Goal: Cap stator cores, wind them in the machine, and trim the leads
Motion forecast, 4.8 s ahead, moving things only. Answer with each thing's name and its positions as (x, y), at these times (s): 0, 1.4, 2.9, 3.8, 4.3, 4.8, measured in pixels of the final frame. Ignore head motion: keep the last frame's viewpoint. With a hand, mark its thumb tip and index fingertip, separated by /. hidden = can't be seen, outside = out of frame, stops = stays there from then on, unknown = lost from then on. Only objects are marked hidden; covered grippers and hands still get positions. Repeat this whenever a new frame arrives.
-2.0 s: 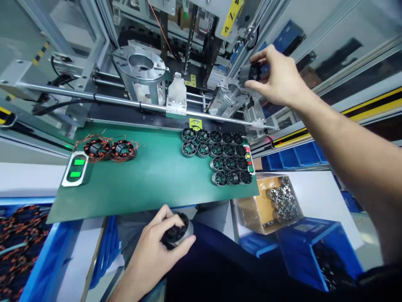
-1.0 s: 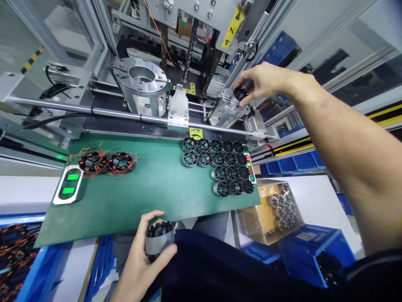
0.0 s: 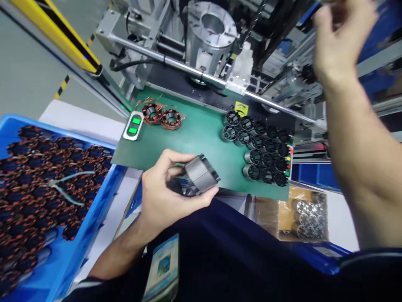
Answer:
steel stator core with black end caps: (198, 175) (225, 53) (213, 13) stops
left hand: (212, 187)/(193, 162) (184, 154)/(174, 147) (172, 154)/(169, 162) (165, 154)/(170, 159) (173, 151)/(170, 157) (176, 149)/(168, 151)
right hand: (307, 13)/(305, 14) (221, 81)/(226, 30) unknown

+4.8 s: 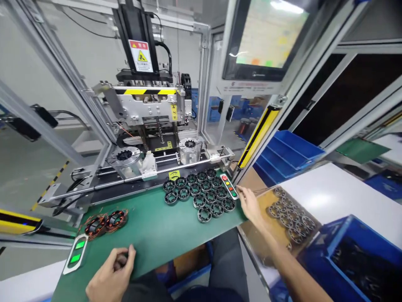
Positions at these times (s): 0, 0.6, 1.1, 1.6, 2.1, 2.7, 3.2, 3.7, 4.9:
slotted steel stator core: hidden hidden hidden hidden hidden (280, 209) (277, 206) (269, 209) (287, 277)
right hand: (234, 191)/(235, 185) (250, 206)/(251, 197) (367, 273)/(380, 270) (373, 281)/(385, 274) (374, 285)/(386, 282) (372, 290)/(373, 284) (380, 289)/(377, 282) (384, 279)/(385, 273) outside/(336, 297)

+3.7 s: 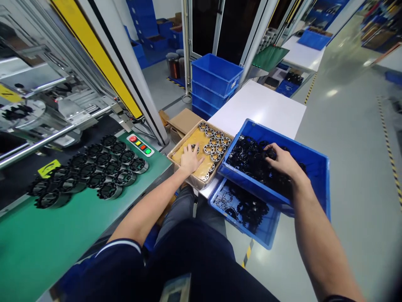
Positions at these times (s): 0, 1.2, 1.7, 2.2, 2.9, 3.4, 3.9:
slotted steel stator core: (192, 149) (154, 215) (151, 216) (150, 218) (149, 223) (160, 216) (148, 203)
slotted steel stator core: hidden hidden (161, 243) hidden hidden (162, 248) (155, 233)
black plastic stator end cap: hidden (168, 212) (165, 215) (158, 219) (162, 224) (171, 217) (153, 202)
black plastic stator end cap: (271, 154) (198, 207) (186, 221) (180, 224) (183, 236) (186, 225) (171, 224)
left hand: (203, 158)/(198, 148) (175, 230)/(162, 198) (149, 230)/(164, 203) unknown
right hand: (260, 156)/(262, 152) (184, 215)/(188, 206) (165, 238)/(164, 209) (155, 246)/(156, 222) (170, 237)/(157, 224) (170, 241)/(168, 218) (171, 249)/(178, 230)

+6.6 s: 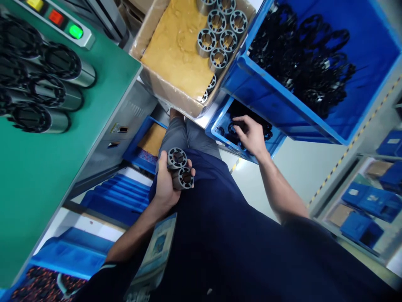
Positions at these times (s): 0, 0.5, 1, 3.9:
slotted steel stator core: (177, 159) hidden hidden (93, 140)
slotted steel stator core: (183, 178) hidden hidden (150, 172)
black plastic stator end cap: (239, 128) (163, 156) (161, 159) (105, 132)
black plastic stator end cap: hidden (188, 176) (188, 182) (194, 158)
right hand: (233, 126)/(232, 121) (168, 186)/(156, 142) (168, 191)/(154, 149) (191, 182)/(195, 153)

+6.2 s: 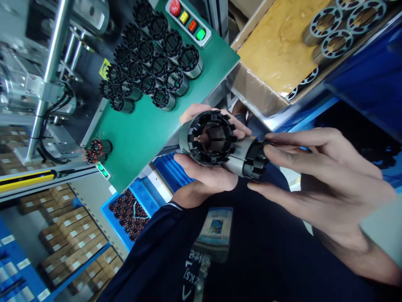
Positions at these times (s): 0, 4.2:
slotted steel stator core: (202, 138) (127, 93)
slotted steel stator core: (237, 157) (106, 105)
left hand: (161, 146)/(203, 94) (154, 90)/(140, 77)
right hand: (252, 175)/(268, 142) outside

